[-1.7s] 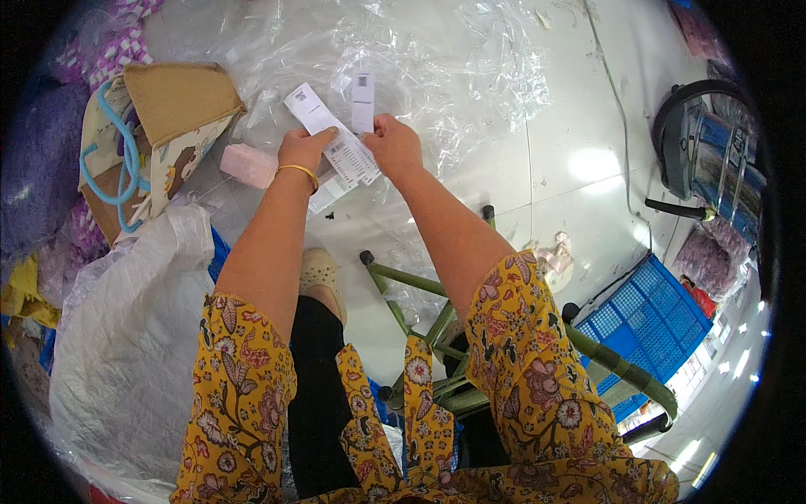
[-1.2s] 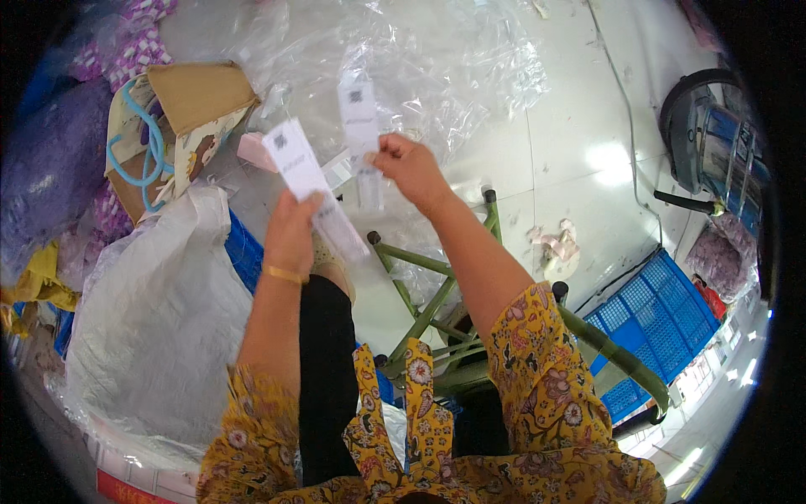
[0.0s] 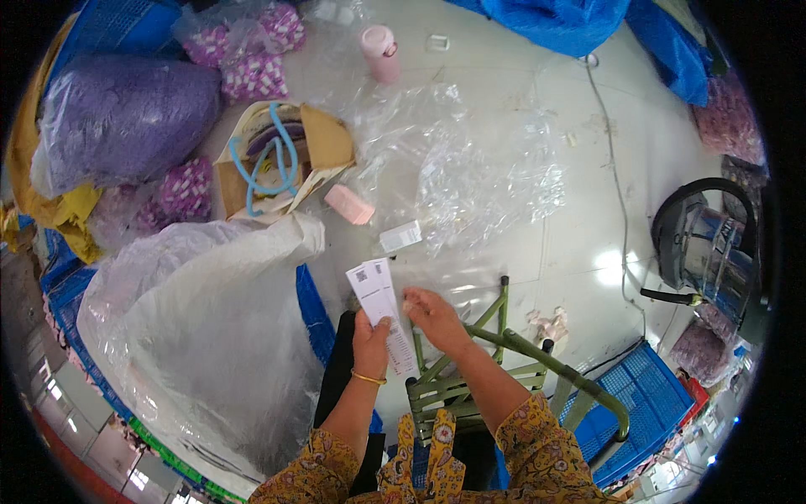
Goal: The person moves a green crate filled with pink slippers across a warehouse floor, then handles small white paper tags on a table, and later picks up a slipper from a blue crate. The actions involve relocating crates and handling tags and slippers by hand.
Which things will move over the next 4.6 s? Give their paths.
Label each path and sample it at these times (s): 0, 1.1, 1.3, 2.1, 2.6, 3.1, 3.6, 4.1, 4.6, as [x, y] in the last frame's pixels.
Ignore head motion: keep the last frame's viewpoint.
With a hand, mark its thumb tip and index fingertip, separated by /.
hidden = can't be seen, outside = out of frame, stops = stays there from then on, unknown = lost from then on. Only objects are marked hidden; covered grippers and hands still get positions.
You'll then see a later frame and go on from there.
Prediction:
long white paper tags: [380, 312] [359, 281] [363, 279] [361, 281] [377, 295] [453, 433] outside hidden outside
clear plastic sheet: [460, 170] [453, 176] [464, 168] [482, 191] [488, 199] stops
left hand: [387, 318]/[381, 303] [372, 298]/[371, 281] [376, 298]/[376, 284] [379, 297]/[379, 282] [397, 306]/[396, 289] [449, 404]/[454, 386] outside outside outside
right hand: [410, 302]/[412, 287] [484, 190]/[493, 177] [438, 171]/[451, 135] [472, 193]/[478, 179] [412, 264]/[405, 258] [466, 387]/[456, 379] outside outside outside

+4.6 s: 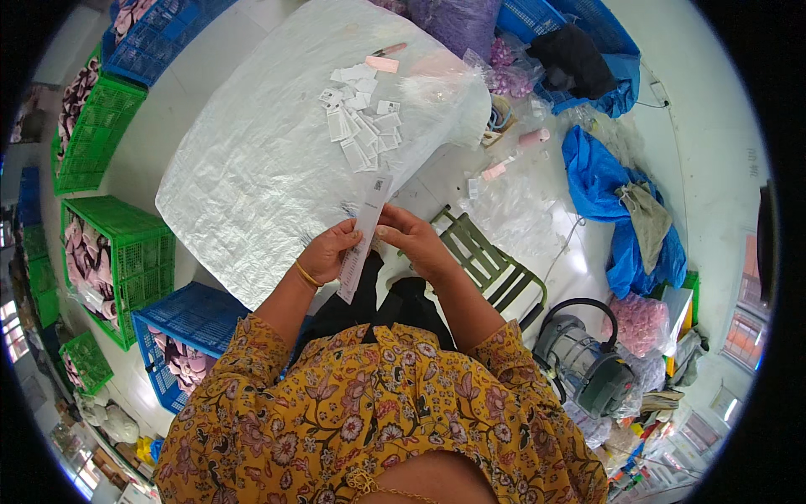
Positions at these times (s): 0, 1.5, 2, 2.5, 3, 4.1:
long white paper tags: [364, 237] [297, 163] [296, 174] [321, 183] [296, 203] hidden
left hand: [357, 232]/[370, 226] [308, 184]/[314, 179] [317, 196]/[314, 201] [325, 326]/[329, 325] [332, 389]/[334, 389] [321, 399]/[323, 402]
right hand: [381, 229]/[376, 206] [318, 162]/[317, 159] [322, 174]/[325, 171] [332, 162]/[328, 146] [279, 259]/[270, 250] [267, 395]/[254, 382]

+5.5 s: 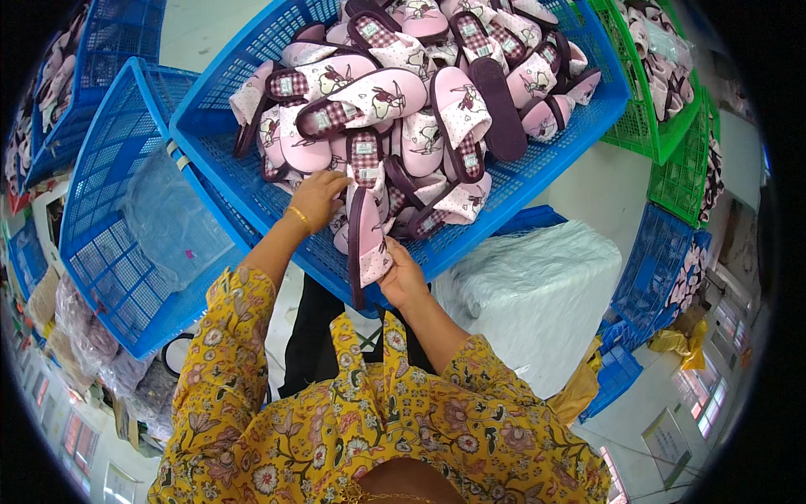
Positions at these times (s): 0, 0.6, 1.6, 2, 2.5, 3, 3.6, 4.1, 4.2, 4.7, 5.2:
pink slipper with plaid insole: [368, 246] [424, 224] [380, 196] stops
pink slipper with plaid insole: [363, 174] [342, 205] [329, 187] stops
pink slipper with plaid insole: [460, 121] [460, 121] [461, 111] [456, 108] [456, 152] [475, 139] [448, 138] [436, 146] stops
pink slipper with plaid insole: [388, 44] [388, 44] [388, 44] [388, 44] [400, 53] [385, 25] [413, 136] [409, 151] stops
left hand: [336, 200]/[347, 181] [339, 199]/[332, 207] [351, 233]/[352, 232] [295, 196]/[296, 193] [382, 68]/[380, 49] [390, 29]/[381, 26] [410, 169]/[400, 169] [350, 296]/[343, 290] [363, 296]/[355, 290] [375, 319]/[365, 318] [364, 378]/[358, 377]
right hand: [392, 242]/[384, 235] [439, 244]/[445, 231] [469, 126]/[478, 124] [480, 112]/[493, 116] [480, 168]/[482, 165] [485, 163]/[490, 154] [444, 172]/[458, 156] [518, 275]/[529, 267] [513, 277]/[523, 270] [488, 264]/[489, 259] [523, 259]/[521, 260]

